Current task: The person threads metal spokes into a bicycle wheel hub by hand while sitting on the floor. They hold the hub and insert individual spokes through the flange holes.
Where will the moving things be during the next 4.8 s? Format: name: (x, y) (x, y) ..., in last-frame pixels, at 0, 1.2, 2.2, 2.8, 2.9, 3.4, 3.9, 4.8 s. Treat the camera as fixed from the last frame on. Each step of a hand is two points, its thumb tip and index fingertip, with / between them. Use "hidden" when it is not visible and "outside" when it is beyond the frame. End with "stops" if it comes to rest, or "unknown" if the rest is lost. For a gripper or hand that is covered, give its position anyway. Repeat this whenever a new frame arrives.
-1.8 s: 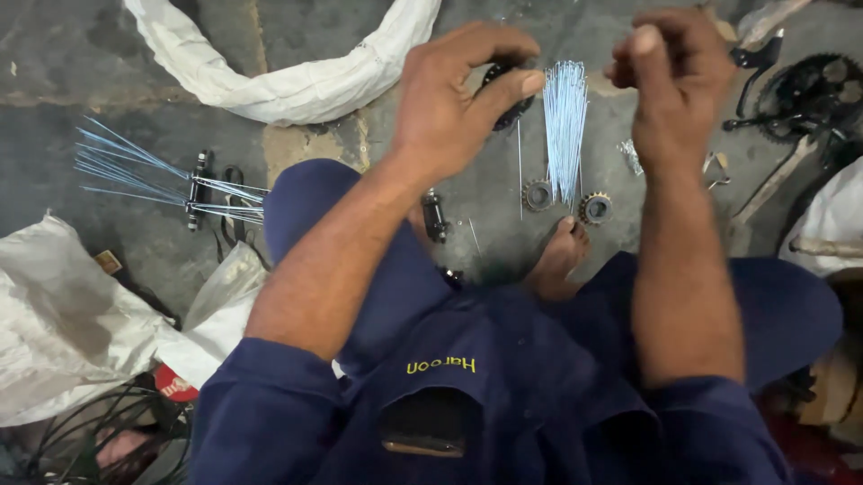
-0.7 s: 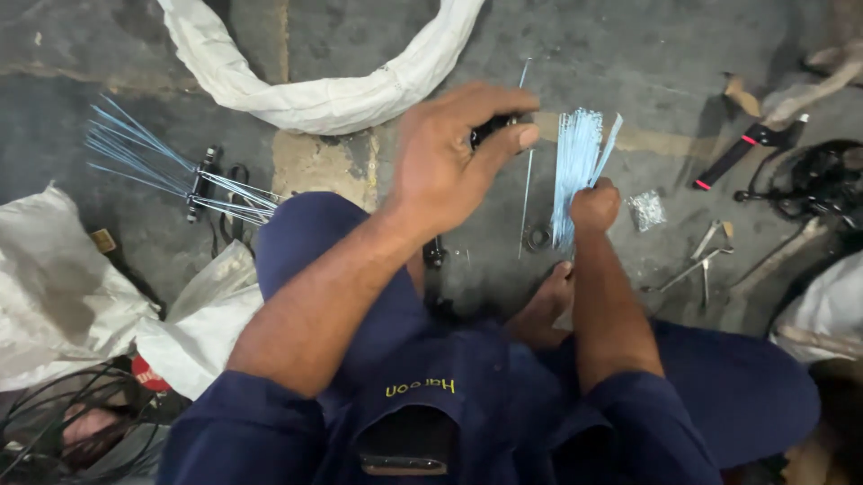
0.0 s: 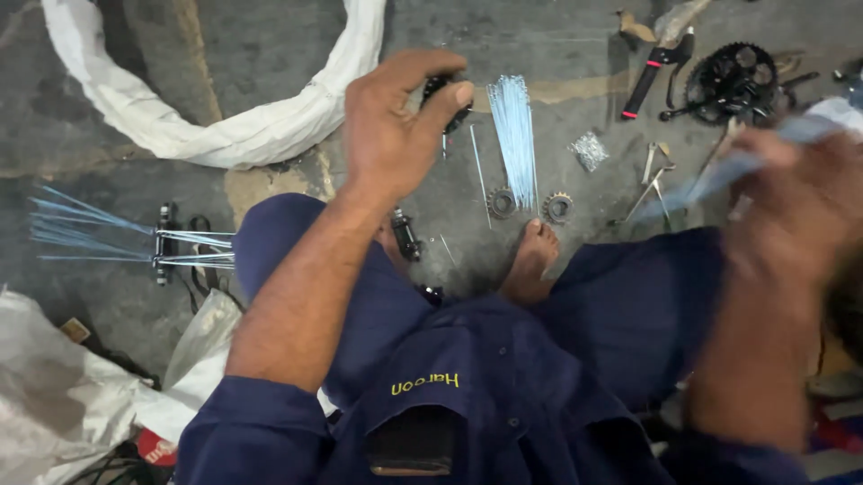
black bicycle wheel hub: (446, 100) (492, 112) (493, 116) stops
bunch of metal spokes: (755, 158) (694, 104) (695, 100) (688, 106) (687, 105) (671, 101) (601, 101) (643, 92)
left hand: (468, 89)/(456, 63) (510, 105)/(506, 79) (513, 109)/(512, 83) (515, 109)/(515, 85) (516, 110)/(516, 86) (516, 112)/(516, 85) (508, 111)/(510, 82) (513, 116)/(517, 89)
right hand: (743, 162)/(755, 136) (699, 94)/(696, 94) (652, 103)/(641, 101) (664, 99)/(643, 101) (664, 99)/(635, 99) (633, 93)/(603, 98) (561, 82)/(552, 98) (618, 84)/(600, 91)

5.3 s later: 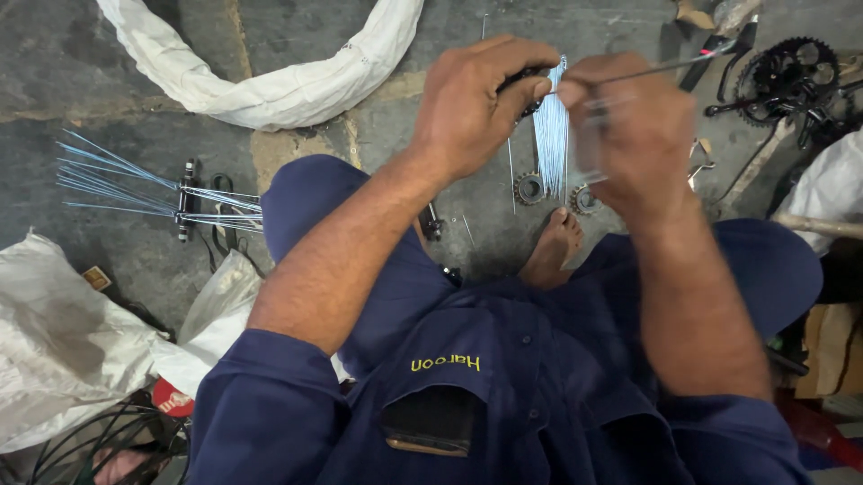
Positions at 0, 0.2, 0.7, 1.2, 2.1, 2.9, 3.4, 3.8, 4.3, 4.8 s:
bunch of metal spokes: (634, 78) (669, 77) (718, 64) (668, 107) (705, 99) (728, 85) (682, 90) (672, 104) (712, 60) (692, 67)
left hand: (547, 84)/(555, 54) (547, 84)/(557, 56) (546, 79)/(554, 50) (547, 76)/(558, 47) (538, 72)/(554, 44) (535, 66)/(552, 36) (538, 72)/(554, 47) (529, 67)/(547, 36) stops
right hand: (570, 83)/(575, 83) (625, 61)/(608, 67) (698, 46)/(663, 49) (586, 81)/(588, 78) (641, 62)/(631, 54) (709, 65)/(702, 51) (597, 65)/(598, 52) (632, 73)/(635, 38) (677, 45)/(684, 19) (642, 54)/(644, 29)

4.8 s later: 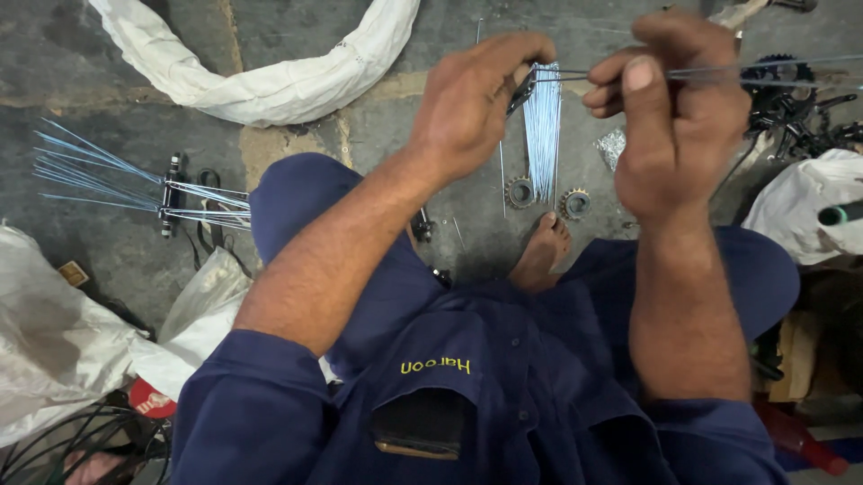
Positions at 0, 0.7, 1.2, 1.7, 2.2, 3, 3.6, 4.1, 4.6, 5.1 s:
black bicycle wheel hub: (522, 90) (533, 95) (530, 98) (539, 103) (535, 94) (535, 104) (530, 110) (533, 102) (553, 113) (567, 122)
bunch of metal spokes: (688, 75) (631, 79) (697, 103) (617, 92) (591, 110) (681, 59) (643, 63) hidden hidden hidden
left hand: (522, 71)/(547, 44) (521, 80)/(558, 53) (531, 77)/(561, 54) (544, 91)/(567, 48) (536, 128)/(546, 22) (532, 136)/(551, 31) (529, 142)/(550, 40) (536, 135)/(553, 23) (564, 155)/(590, 34) (587, 166)/(639, 54)
right hand: (641, 61)/(643, 38) (577, 71)/(586, 54) (656, 55)/(647, 25) (556, 83)/(548, 101) (566, 118)/(563, 101) (680, 52)/(663, 46) (643, 37)/(633, 32) (545, 157)/(563, 84) (519, 139)/(532, 84) (540, 147)/(541, 91)

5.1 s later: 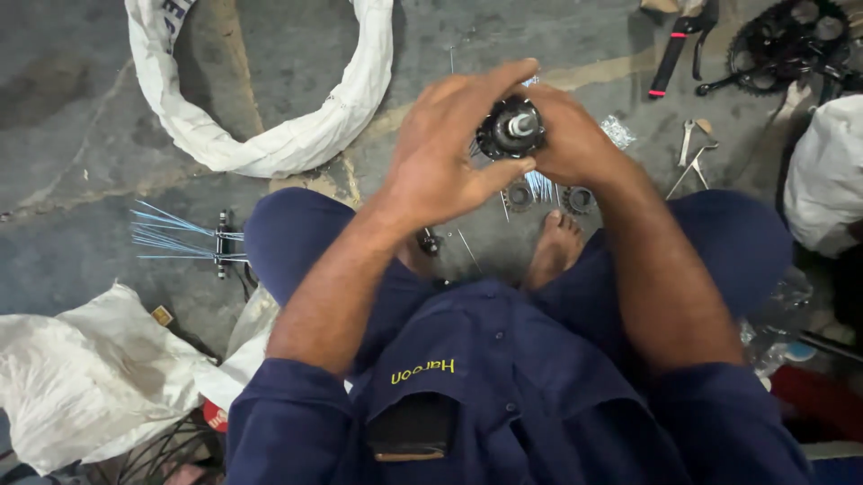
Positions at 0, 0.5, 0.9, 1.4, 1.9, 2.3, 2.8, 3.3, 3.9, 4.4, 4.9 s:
black bicycle wheel hub: (511, 129) (489, 130) (497, 153) (548, 69) (547, 71) (559, 86) (528, 154) (542, 68) (474, 111) (452, 103) (430, 93)
left hand: (525, 169)/(528, 63) (499, 175)/(449, 81) (536, 196)/(524, 123) (539, 155)/(518, 139) (552, 122)/(550, 113) (477, 154)/(445, 113) (501, 109)/(572, 158) (492, 159)/(482, 154) (440, 76)/(436, 68) (405, 102)/(381, 85) (373, 105)/(351, 96)
right hand: (507, 153)/(496, 102) (584, 108)/(581, 96) (598, 112)/(597, 109) (642, 90)/(643, 72) (632, 88)/(636, 76) (664, 90)/(658, 77) (632, 133)/(631, 120) (586, 110)/(597, 85) (550, 133)/(560, 100) (607, 86)/(618, 73) (541, 135)/(558, 137)

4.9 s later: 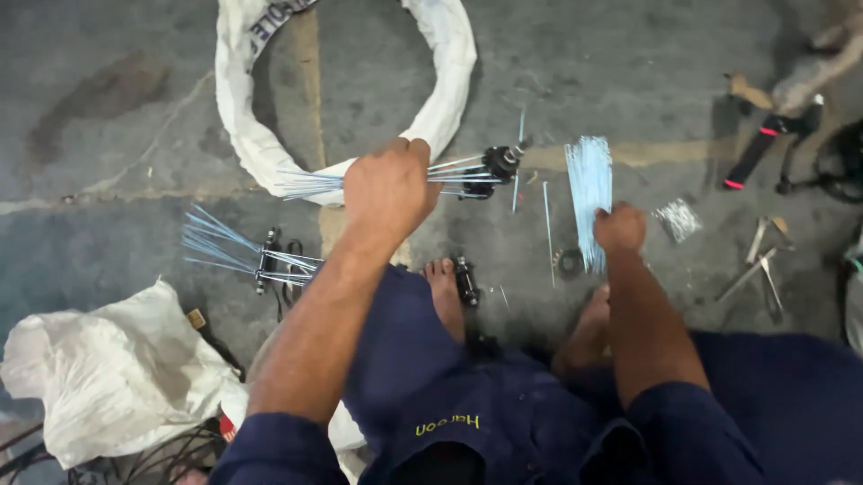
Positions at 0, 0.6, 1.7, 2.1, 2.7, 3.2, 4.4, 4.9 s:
black bicycle wheel hub: (491, 171) (497, 173) (508, 186) (505, 187) (517, 200) (525, 245) (517, 265) (514, 264)
bunch of metal spokes: hidden hidden (857, 305) outside outside (835, 267) (627, 329) (629, 328)
left hand: (434, 176)/(416, 165) (432, 172)/(416, 164) (438, 179)/(414, 173) (442, 172)/(418, 171) (463, 187)/(430, 175) (473, 209)/(439, 199) (468, 225)/(440, 213) (475, 229)/(439, 214)
right hand: (595, 205)/(613, 209) (595, 206)/(607, 203) outside outside outside (861, 287)/(843, 278) (575, 301)/(574, 285) (572, 291)/(576, 286)

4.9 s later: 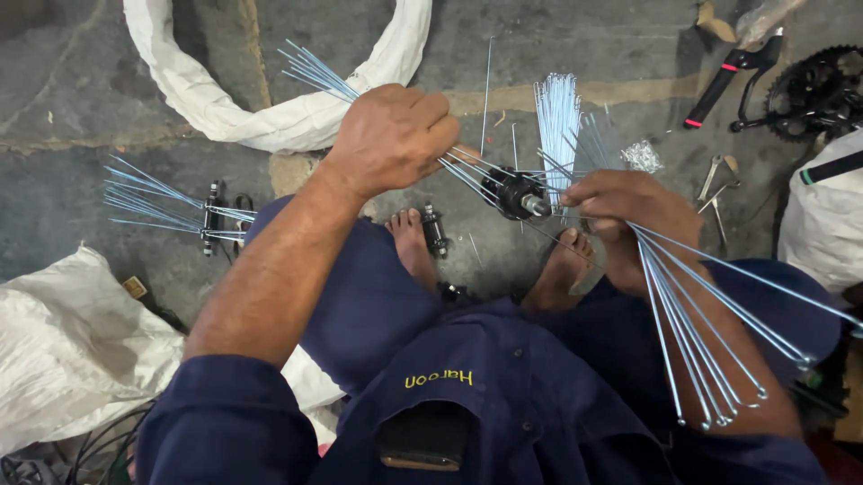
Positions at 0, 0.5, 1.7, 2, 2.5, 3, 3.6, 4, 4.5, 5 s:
black bicycle wheel hub: (514, 193) (514, 197) (515, 190) (516, 187) (517, 173) (517, 170) (519, 156) (518, 150) (470, 152) (484, 168)
bunch of metal spokes: (647, 245) (634, 258) (680, 252) (670, 241) (652, 238) (664, 224) (707, 190) (729, 196) (745, 176) (739, 188)
left hand: (469, 156)/(428, 140) (468, 156)/(434, 140) (468, 148)/(429, 136) (468, 145)/(429, 135) (461, 137)/(429, 126) (448, 128)/(433, 120) (461, 119)/(427, 110) (453, 115)/(426, 106) (425, 167)/(435, 114) (434, 160)/(452, 142)
right hand: (585, 213)/(588, 207) (570, 216)/(576, 209) (611, 220)/(593, 202) (602, 199)/(589, 189) (595, 194)/(605, 159) (626, 177)/(627, 150) (659, 159)/(644, 149) (686, 164)/(678, 143) (709, 137)/(708, 119) (699, 152)/(698, 133)

